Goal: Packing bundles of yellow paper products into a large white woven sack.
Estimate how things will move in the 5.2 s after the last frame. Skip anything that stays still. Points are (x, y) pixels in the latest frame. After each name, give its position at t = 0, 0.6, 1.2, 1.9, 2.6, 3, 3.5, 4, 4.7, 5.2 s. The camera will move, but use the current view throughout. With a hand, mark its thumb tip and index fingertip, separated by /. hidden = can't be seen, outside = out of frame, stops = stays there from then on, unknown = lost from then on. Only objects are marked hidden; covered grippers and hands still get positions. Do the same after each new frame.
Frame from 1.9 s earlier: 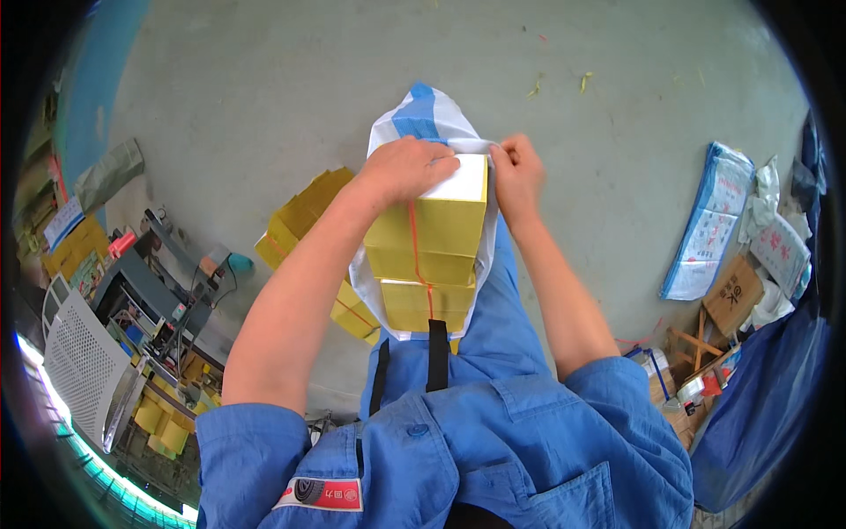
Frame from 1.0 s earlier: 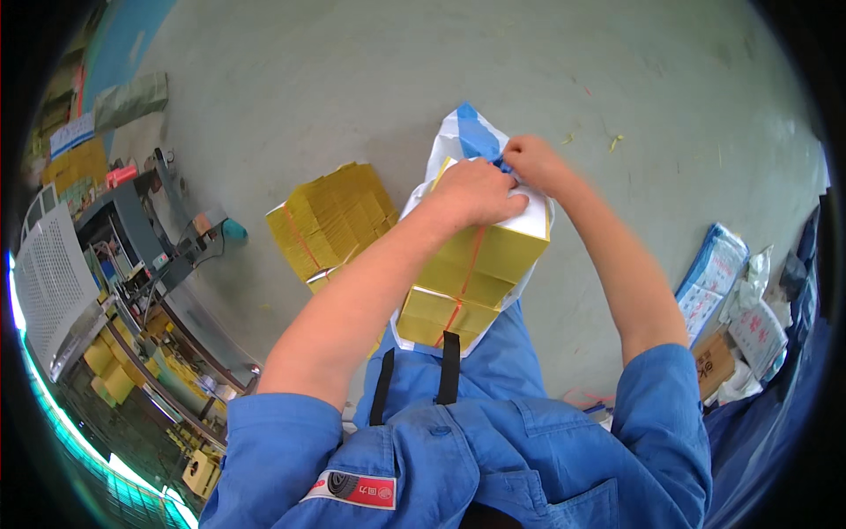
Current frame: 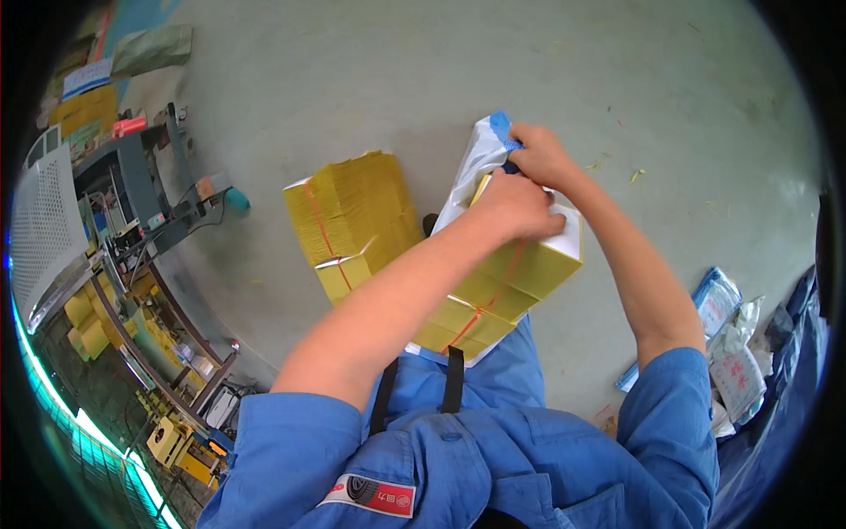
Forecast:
white woven sack with blue stripe: (484, 156) (506, 154) (519, 156) (529, 159) (489, 158) (480, 159) (511, 162) (525, 169) (541, 183) (564, 204)
yellow paper bundle with red strap: (521, 257) (515, 251) (512, 250) (507, 255) (520, 253) (518, 253) (496, 253) (500, 259) (478, 260) (473, 259)
left hand: (556, 223)/(537, 217) (559, 215)/(542, 209) (553, 211)/(537, 207) (552, 216)/(546, 214) (549, 213)/(544, 224) (549, 211)/(547, 201) (543, 207)/(539, 204) (546, 219)/(543, 209) (537, 229)/(543, 216) (548, 249)/(555, 236)
right hand: (514, 152)/(514, 147) (551, 185)/(546, 178) (573, 213)/(560, 199) (568, 217)/(567, 202) (527, 177)/(528, 183) (509, 162)/(511, 156) (558, 207)/(562, 204) (559, 231)/(569, 226) (486, 213)/(495, 211) (492, 202)/(502, 192)

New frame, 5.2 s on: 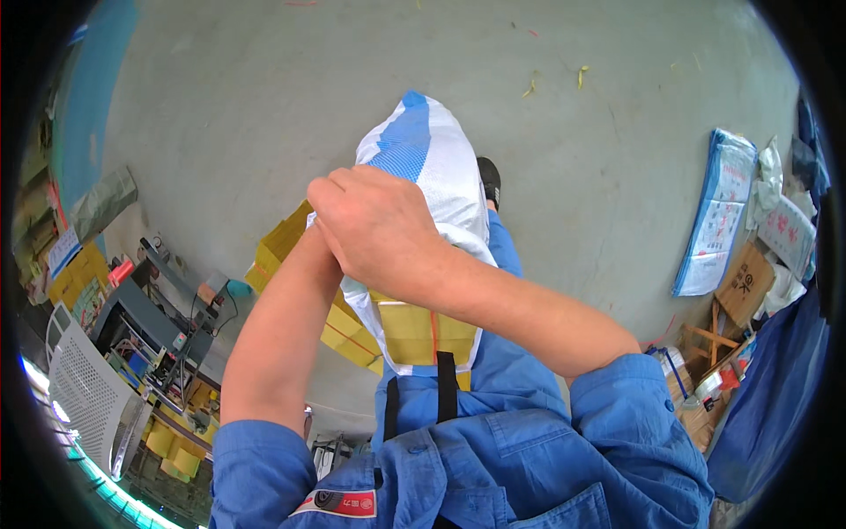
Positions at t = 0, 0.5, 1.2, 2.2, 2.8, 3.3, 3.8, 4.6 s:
white woven sack with blue stripe: (430, 179) (436, 175) (394, 182) (394, 180) (431, 216) (448, 227) (439, 234) (439, 221)
yellow paper bundle with red strap: (416, 264) (409, 264) (422, 272) (419, 260) (435, 232) (446, 216) (442, 217) (460, 199)
left hand: (490, 214)/(494, 195) (494, 219)/(495, 198) (410, 207)/(402, 183) (428, 212)/(413, 198) (357, 248)/(379, 234) (398, 286)/(389, 262) (401, 323)/(393, 298) (421, 348)/(411, 341)
right hand: (344, 228)/(340, 216) (330, 212)/(332, 207) (361, 258)/(366, 245) (410, 239)/(400, 222) unknown

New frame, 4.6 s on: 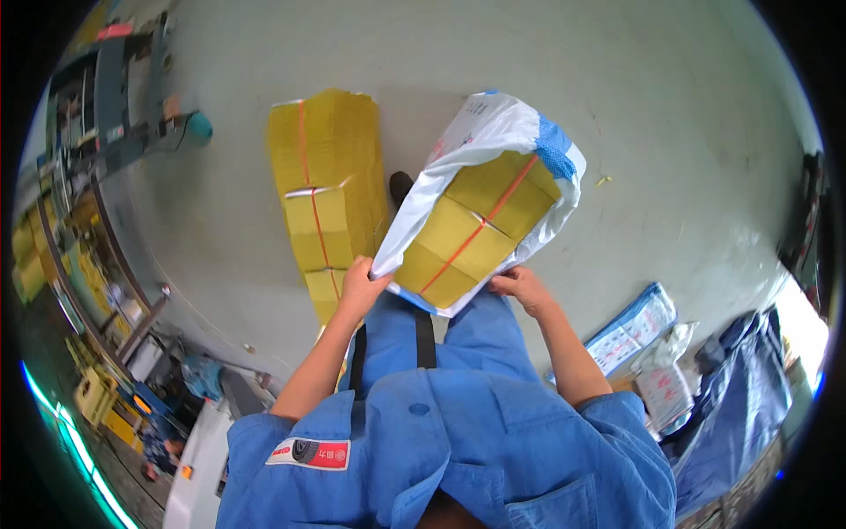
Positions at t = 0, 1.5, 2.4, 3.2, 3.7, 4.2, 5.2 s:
white woven sack with blue stripe: (481, 192) (466, 197) (474, 185) (463, 208) (466, 194) (467, 205) (480, 190)
yellow paper bundle with red strap: (509, 189) (508, 157) (516, 153) (506, 167) (510, 149) (495, 158) (511, 144)
left hand: (389, 281)/(380, 271) (405, 270)/(414, 268) (400, 272)/(399, 274) (385, 277)/(389, 278) (378, 280)/(378, 279) (390, 237)/(365, 217) (398, 223)/(399, 207)
right hand: (494, 280)/(492, 272) (560, 122)/(565, 126) (571, 115)/(577, 117) (544, 112)/(551, 112) (538, 102)/(556, 100) (593, 246)/(585, 245) (513, 208)/(497, 193)

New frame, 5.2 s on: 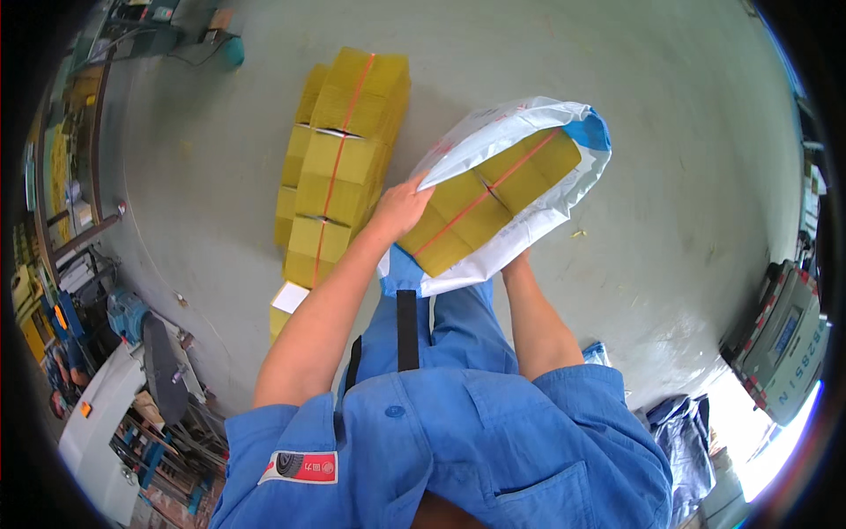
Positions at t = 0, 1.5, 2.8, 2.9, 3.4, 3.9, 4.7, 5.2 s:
white woven sack with blue stripe: (496, 192) (486, 174) (486, 174) (486, 174) (486, 174) (490, 182) (493, 185) (491, 196)
yellow paper bundle with red strap: (529, 165) hidden (546, 138) stops
yellow paper bundle with red strap: (287, 315) (310, 330) (302, 350) (303, 378) (521, 246) (488, 242) (464, 238) (452, 248)
left hand: (431, 185)/(430, 175) (363, 418)/(368, 414) (341, 398)/(345, 394) (331, 387)/(337, 381) (429, 262)/(430, 257) (428, 271)/(421, 265) (392, 233)/(386, 235) (429, 293)/(432, 285)
right hand: (516, 217)/(503, 203) (306, 332)/(305, 331) (306, 369)/(306, 362) (316, 397)/(325, 386) (521, 258)/(546, 260) (497, 252)/(515, 247) (465, 238)/(488, 237) (446, 247)/(471, 255)

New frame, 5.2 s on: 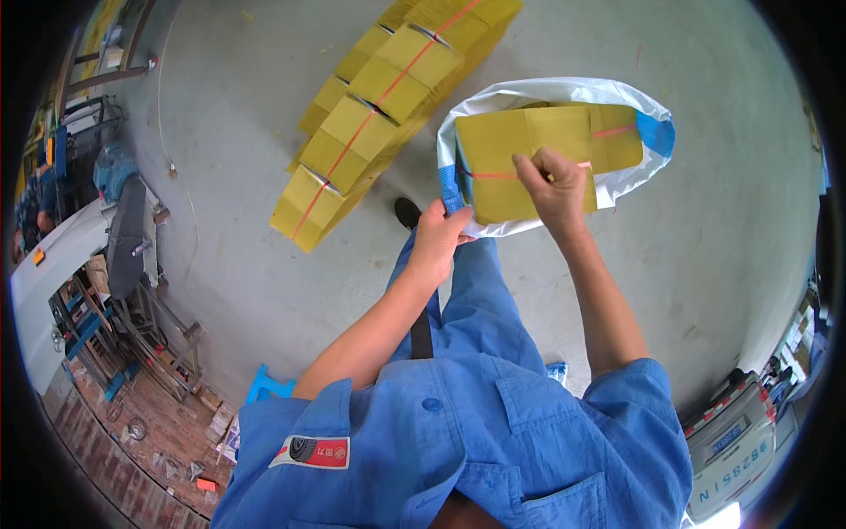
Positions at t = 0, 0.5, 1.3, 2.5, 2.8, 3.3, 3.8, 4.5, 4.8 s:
white woven sack with blue stripe: (555, 152) (553, 145) (554, 149) (539, 138) stops
yellow paper bundle with red strap: (349, 143) (349, 143) (349, 143) (349, 143) (349, 143) (340, 191) (330, 215) (452, 313) (598, 317)
left hand: (470, 210)/(474, 205) (449, 139)/(446, 143) (446, 140)/(444, 138) (385, 251)/(373, 245) (334, 297)/(332, 296) (312, 346)/(318, 346) (289, 316)/(294, 316) (342, 232)/(348, 227) (437, 161)/(441, 146)
right hand: (518, 162)/(539, 180) (570, 134)/(589, 113) (560, 133)/(561, 116) (570, 148)/(579, 119) (365, 239)/(360, 234) (328, 205)/(328, 201) (326, 231)/(332, 227) (413, 344)/(416, 344) (592, 340)/(582, 345)

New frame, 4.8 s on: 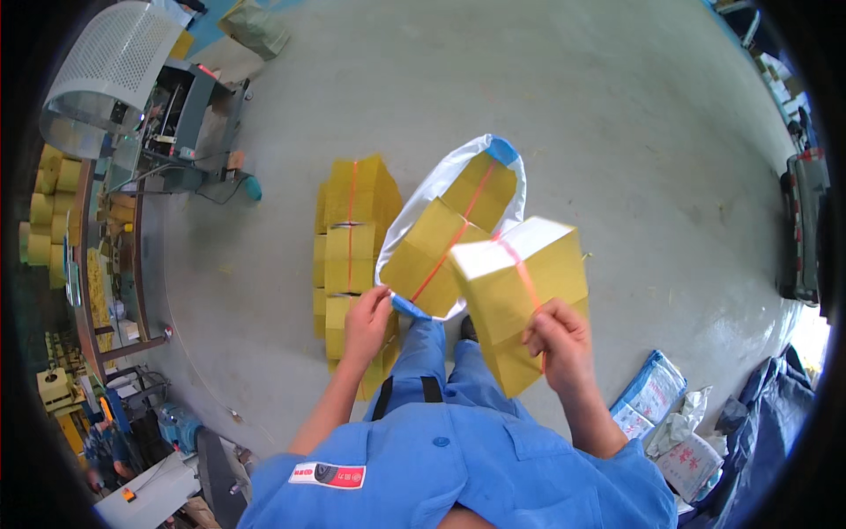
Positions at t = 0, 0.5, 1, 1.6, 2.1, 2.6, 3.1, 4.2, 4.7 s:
white woven sack with blue stripe: (452, 225) (441, 239) (430, 236) (424, 212) (424, 212) (424, 212) (424, 212) (435, 228) (443, 248)
yellow paper bundle with red strap: (522, 302) (517, 158) (494, 177) (494, 187) (494, 202) (514, 199) (515, 193) (470, 210) (456, 213)
left hand: (388, 300)/(387, 290) (442, 213)/(442, 215) (430, 210)/(432, 208) (458, 198)/(440, 192) (465, 205)/(446, 198) (476, 209)/(458, 203) (461, 222)/(455, 214) (442, 155)/(432, 173) (513, 159)/(499, 171)
right hand: (539, 317)/(535, 326) (545, 165)/(541, 159) (506, 177)/(504, 173) (513, 175)/(510, 175) (516, 160)/(514, 172) (541, 164)/(534, 173) (547, 160)/(539, 168) (505, 168)/(495, 173) (510, 166)/(500, 169)

